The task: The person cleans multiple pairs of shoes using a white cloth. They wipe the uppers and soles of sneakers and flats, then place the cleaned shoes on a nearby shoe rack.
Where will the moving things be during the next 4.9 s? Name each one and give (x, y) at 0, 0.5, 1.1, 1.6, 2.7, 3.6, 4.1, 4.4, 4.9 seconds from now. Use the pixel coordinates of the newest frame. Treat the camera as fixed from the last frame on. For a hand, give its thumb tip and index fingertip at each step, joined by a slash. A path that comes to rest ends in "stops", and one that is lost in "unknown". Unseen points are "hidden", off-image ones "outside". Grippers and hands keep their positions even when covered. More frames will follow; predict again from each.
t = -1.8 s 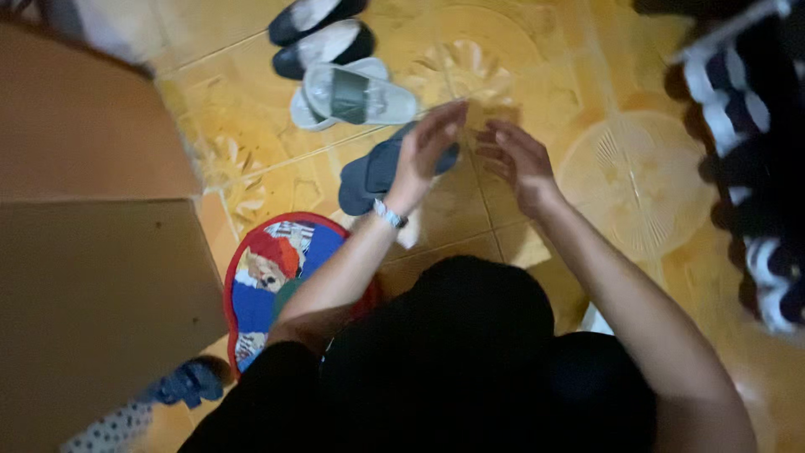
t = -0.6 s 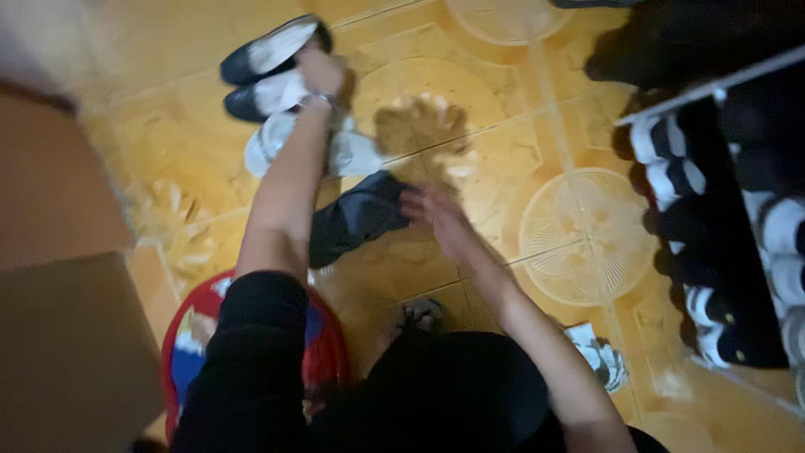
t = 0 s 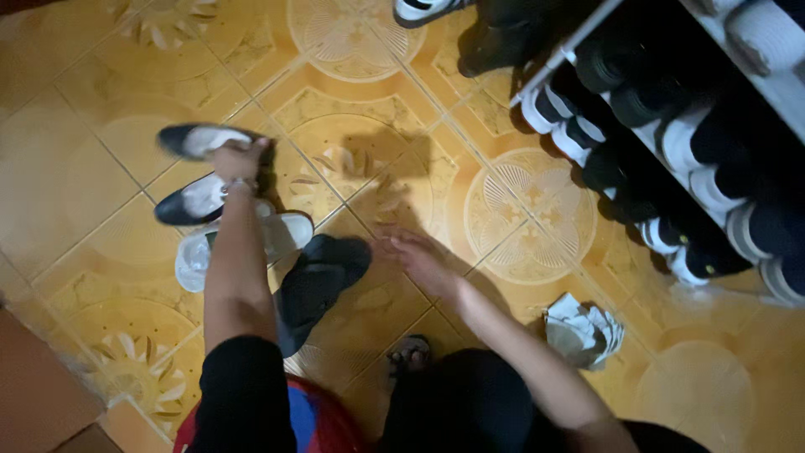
black quilted flat shoe: (211, 142) (528, 221) (595, 319) (633, 326) (664, 322) (728, 304) (676, 301) (665, 282) (644, 266)
black quilted flat shoe: (199, 200) (470, 191) (565, 268) (559, 308) stops
white cloth: (582, 331) (582, 331) (625, 366) (601, 368) (757, 344) (604, 268) outside stops
left hand: (265, 142)/(247, 149) (507, 284)/(515, 260) (548, 336)/(558, 333) (622, 359)/(619, 341) (658, 295)/(702, 268) (548, 216)/(549, 203) outside outside outside
right hand: (394, 241)/(378, 239) (604, 281)/(593, 269) (605, 370)/(629, 356) (592, 372)/(589, 350) (687, 335)/(646, 310) (784, 326)/(725, 289) (724, 320)/(683, 281) (697, 298)/(679, 267) (664, 302)/(646, 273)

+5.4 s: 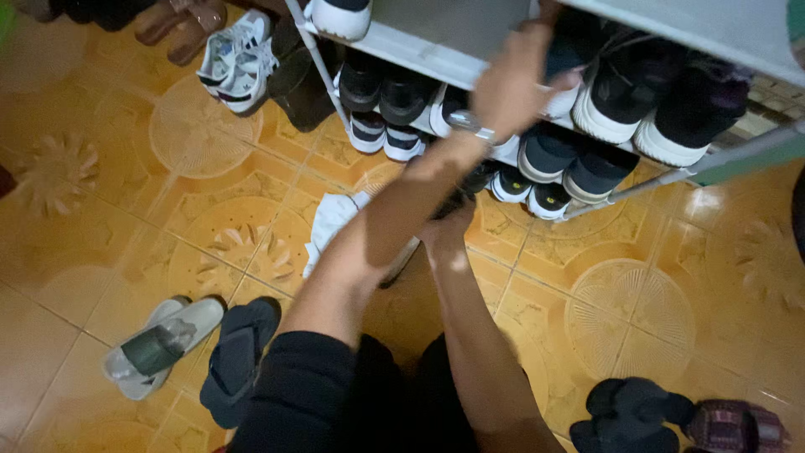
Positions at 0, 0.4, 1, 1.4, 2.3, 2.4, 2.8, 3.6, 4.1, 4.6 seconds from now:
black quilted flat shoe: (460, 191) (448, 182) (447, 189) (445, 188) (456, 192) (445, 188) (400, 172) (414, 166) (416, 188) (422, 184)
white cloth: (332, 226) (332, 226) (332, 226) (332, 226) (338, 237) (339, 245) (310, 160) (315, 129) (385, 116) (399, 113)
black sneaker with white sole and pink accent: (340, 16) outside (485, 14) (490, 23) (408, 93) stops
left hand: (568, 75)/(541, 35) (366, 0)/outside (515, 46)/outside (501, 57)/outside (358, 261)/(347, 241) (343, 258)/(343, 243) (333, 170)/(329, 141) (358, 95)/(362, 66) (417, 101)/(416, 53) (418, 92)/(444, 59)
right hand: (467, 190)/(441, 173) (481, 181)/(454, 162) (476, 183)/(446, 167) (478, 188)/(445, 171) (490, 186)/(461, 178) (479, 176)/(452, 171) (439, 160)/(401, 164) (454, 156)/(428, 151) (459, 160)/(441, 145) (464, 160)/(455, 138)

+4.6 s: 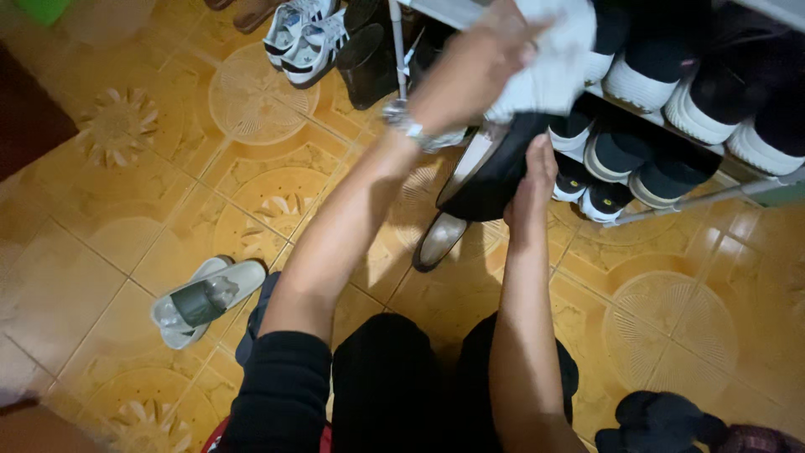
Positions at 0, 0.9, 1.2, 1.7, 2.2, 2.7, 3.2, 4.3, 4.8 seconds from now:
black quilted flat shoe: (493, 164) (497, 146) (517, 131) (497, 133) (479, 116) (491, 97) (472, 107) (468, 130) (483, 11)
white cloth: (543, 63) (453, 121) (439, 174) (442, 231) (385, 171) (376, 167) (390, 241) stops
left hand: (516, 66)/(553, 32) (453, 91)/(468, 71) (431, 152)/(442, 135) (430, 198)/(429, 174) (408, 194)/(411, 171) (338, 156)/(340, 150) (440, 169)/(420, 123) (438, 176)/(433, 140) (486, 56)/(452, 24)
right hand: (543, 142)/(532, 121) (520, 154)/(497, 143) (529, 143)/(518, 129) (537, 144)/(507, 126) (507, 137)/(482, 117) (522, 134)/(484, 113) (511, 139)/(477, 114) (508, 136)/(474, 116) (507, 141)/(500, 119)

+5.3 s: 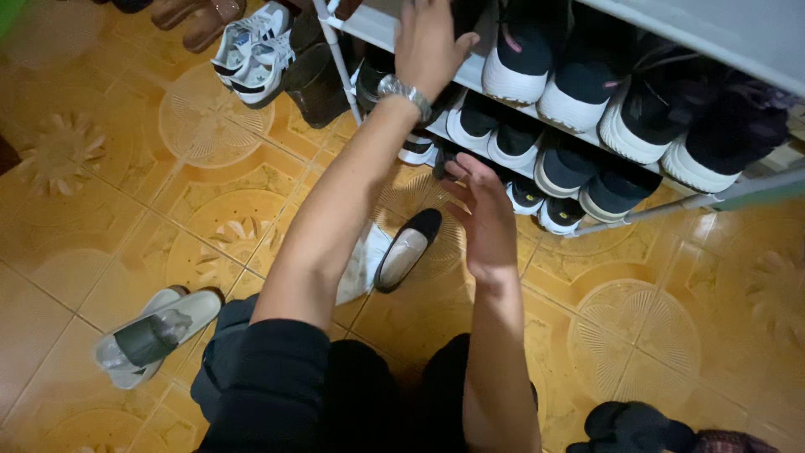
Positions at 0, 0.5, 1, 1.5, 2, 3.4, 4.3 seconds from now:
black quilted flat shoe: (463, 13) (446, 41) stops
black quilted flat shoe: (407, 250) (407, 250) (407, 250) (407, 250) (407, 250) (403, 226) (455, 190)
white cloth: (364, 262) (364, 262) (364, 262) (364, 262) (364, 262) (364, 262) (380, 265)
black sneaker with white sole and pink accent: (523, 53) (532, 38) (521, 44) (509, 50) (533, 69) (436, 104) (436, 104)
left hand: (472, 38)/outside (531, 54)/(533, 12) (560, 36)/(563, 25) (597, 93)/(613, 43) (520, 64)/(520, 41) (368, 268)/(369, 257) (361, 246)/(367, 234)
right hand: (479, 178)/(462, 159) (479, 175)/(463, 156) (475, 178)/(461, 163) (494, 174)/(481, 151) (531, 190)/(537, 165) (449, 196)/(445, 201) (502, 172)/(430, 162)

